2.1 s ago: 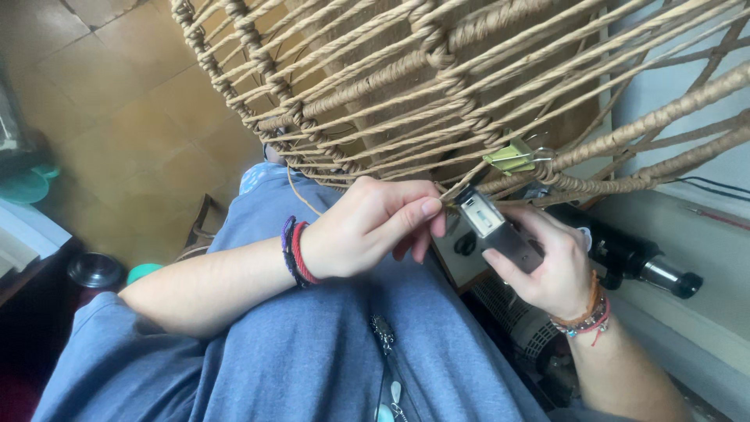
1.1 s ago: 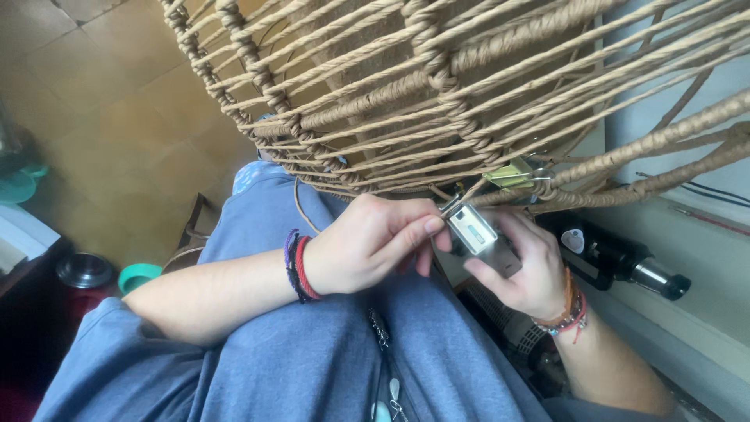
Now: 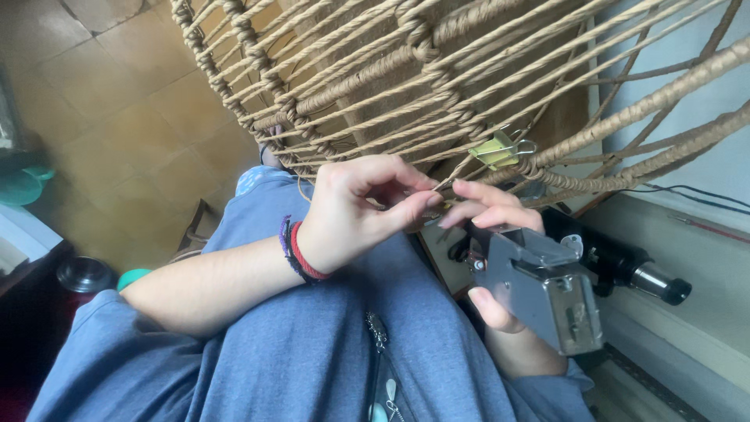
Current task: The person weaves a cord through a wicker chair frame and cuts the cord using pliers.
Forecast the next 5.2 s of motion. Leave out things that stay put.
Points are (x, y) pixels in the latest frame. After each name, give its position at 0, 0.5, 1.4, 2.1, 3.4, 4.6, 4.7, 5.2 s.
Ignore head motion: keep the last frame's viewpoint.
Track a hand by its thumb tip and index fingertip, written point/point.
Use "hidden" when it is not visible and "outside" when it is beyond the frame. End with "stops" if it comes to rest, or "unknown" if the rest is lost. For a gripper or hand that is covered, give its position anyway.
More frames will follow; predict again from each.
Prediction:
gray metal plier stapler: (539, 287) (540, 290) (545, 286) (477, 272) (503, 240) (478, 222) (480, 221) (474, 216)
left hand: (434, 197)/(431, 189) (434, 190)/(442, 184) (435, 187)/(443, 184) (433, 194)/(433, 195) (427, 182)/(431, 187) (429, 192)/(434, 217) (428, 193)/(434, 215) (433, 191)/(433, 221)
right hand: (467, 291)/(481, 224) (468, 290)/(487, 226) (471, 298)/(480, 229) (504, 210)/(460, 232) (558, 247)/(455, 225) (473, 243)/(478, 205) (472, 241)/(475, 207) (466, 220)/(481, 214)

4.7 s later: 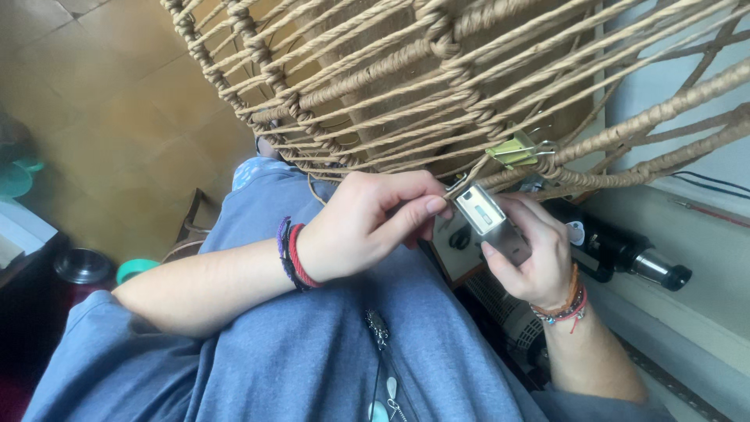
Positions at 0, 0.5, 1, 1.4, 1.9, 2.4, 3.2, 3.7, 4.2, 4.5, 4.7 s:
gray metal plier stapler: (489, 220) (483, 214) (505, 220) (504, 228) (507, 230) (509, 234) (513, 234) (512, 245) (463, 256) (449, 276) (427, 279)
tan twisted paper cord: (462, 183) (463, 181) (462, 185) (464, 184) (465, 185) (467, 185) (466, 178) (465, 172) (442, 199) stops
woven wicker chair frame: (455, 75) (455, 75) (455, 75) (455, 75) (455, 75) (455, 75) (455, 75) (444, 81) (460, 142) (460, 142) (468, 143)
left hand: (441, 199)/(446, 220) (447, 197)/(445, 226) (445, 203)/(451, 228) (443, 193)/(457, 206) (445, 201)/(459, 216) (448, 198)/(460, 213) (459, 201)/(468, 205) (436, 197)/(454, 183) (475, 269)/(465, 215) (433, 263)/(452, 247) (413, 247)/(439, 231)
right hand: (481, 241)/(484, 206) (474, 218)/(489, 212) (483, 241)/(501, 206) (481, 247)/(497, 207) (480, 254)/(494, 210) (479, 255)/(493, 212) (470, 253)/(480, 220) (481, 265)/(482, 238) (491, 280)/(448, 252) (418, 197)/(425, 172) (427, 142)/(460, 129)

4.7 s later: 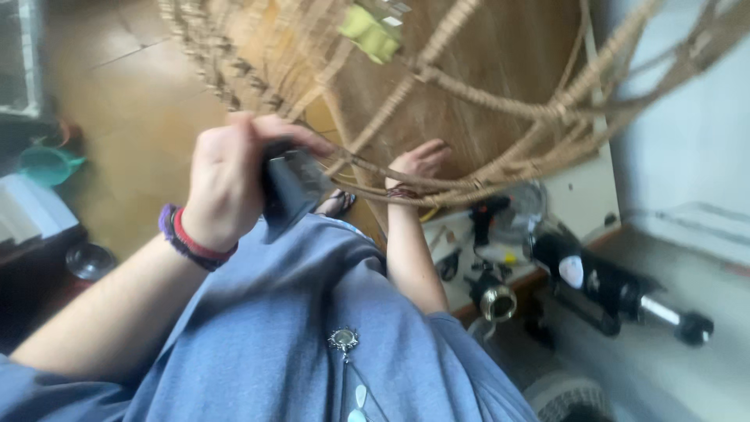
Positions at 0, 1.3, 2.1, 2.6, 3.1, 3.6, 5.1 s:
gray metal plier stapler: (291, 188) (305, 159) (292, 142) (292, 144) (295, 128) (291, 122) (301, 169)
slim black metal-tipped tool: (437, 153) (359, 101) (335, 91) (329, 88) (339, 89) (321, 73) (283, 43)
tan twisted paper cord: (321, 100) (351, 79) (338, 69) (337, 72) (340, 64) (335, 58) (362, 81)
woven wicker chair frame: (375, 76) (364, 9) stops
left hand: (244, 113)/(323, 149) (319, 83)/(339, 86) (309, 78)/(327, 80) (308, 79)/(326, 82) (308, 83)/(320, 68) (296, 75)/(314, 65) (328, 82)/(342, 94)
right hand: (412, 155)/(443, 141) (406, 142)/(408, 117) (391, 141)/(397, 120) (390, 141)/(397, 117) (410, 138)/(398, 114) (397, 130)/(387, 108) (375, 126)/(381, 106)

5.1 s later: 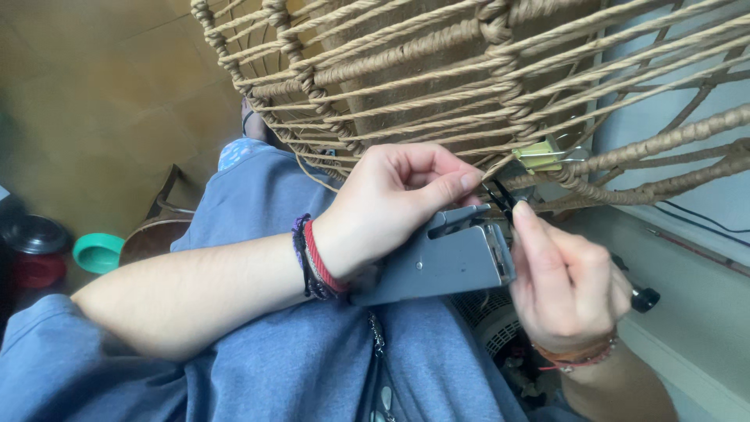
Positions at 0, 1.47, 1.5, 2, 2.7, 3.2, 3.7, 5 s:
gray metal plier stapler: (443, 260) (405, 258) (409, 262) (432, 271) (504, 287) (490, 229) (485, 230) (524, 247)
slim black metal-tipped tool: (503, 199) (441, 225) (444, 222) (462, 216) (516, 198) hidden hidden hidden
tan twisted paper cord: (495, 169) (451, 185) (455, 189) (463, 194) (463, 194) (483, 188) stops
left hand: (476, 180)/(478, 184) (419, 173)/(430, 183) (419, 175)/(429, 188) (411, 203)/(433, 228) (522, 295)/(523, 278) (463, 211)/(457, 214) (463, 204)/(453, 212) (472, 210)/(477, 185)
right hand: (517, 225)/(525, 207) (433, 225)/(434, 216) (427, 214)/(427, 213) (420, 134)/(439, 109) (439, 287)/(444, 256) (479, 247)/(498, 201) (470, 243)/(479, 204) (484, 264)/(486, 225)

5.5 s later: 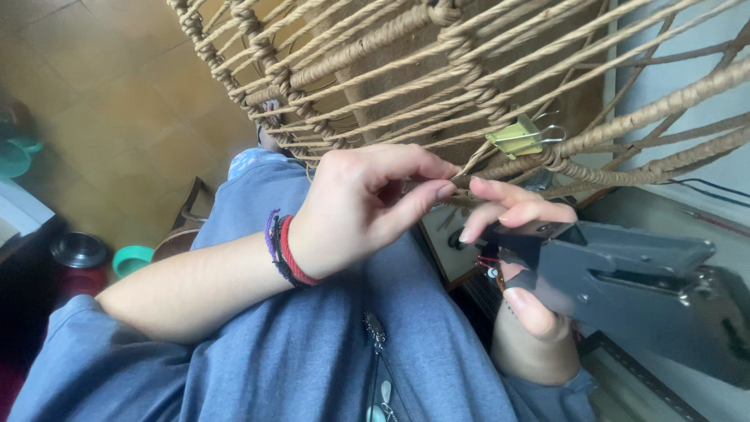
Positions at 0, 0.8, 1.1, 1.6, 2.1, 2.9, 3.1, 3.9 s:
gray metal plier stapler: (627, 293) (633, 273) (632, 271) (586, 271) (519, 242) (481, 226) (469, 229) (463, 213)
left hand: (446, 187)/(451, 183) (446, 183)/(454, 170) (453, 194)/(453, 166) (443, 178)/(427, 177) (449, 204)/(430, 186) (443, 184)/(436, 198) stops
right hand: (514, 290)/(513, 226) (522, 296)/(507, 232) (523, 288)/(511, 222) (513, 286)/(506, 237) (512, 270)/(515, 205) (486, 251)/(475, 200) (474, 249)/(468, 196) (458, 224)/(447, 193)

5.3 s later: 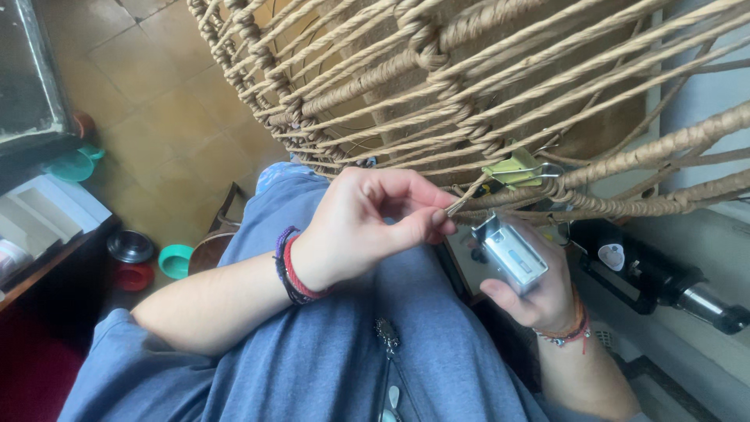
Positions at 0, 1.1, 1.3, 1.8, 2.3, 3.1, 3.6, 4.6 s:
gray metal plier stapler: (511, 253) (503, 238) (492, 237) (490, 242) (488, 240) (514, 256) (518, 256) (541, 246)
left hand: (440, 219)/(455, 207) (441, 208)/(448, 220) (438, 220)/(435, 240) (430, 229)/(434, 230) (436, 220)/(435, 239) (447, 213)/(459, 197) (448, 206)/(464, 207) (431, 213)/(431, 210)
right hand: (483, 281)/(488, 228) (490, 261)/(500, 213) (489, 262)/(496, 218) (477, 261)/(483, 219) (471, 261)/(479, 218) (484, 272)/(495, 220) (486, 269)/(497, 218) (494, 263)/(499, 220)

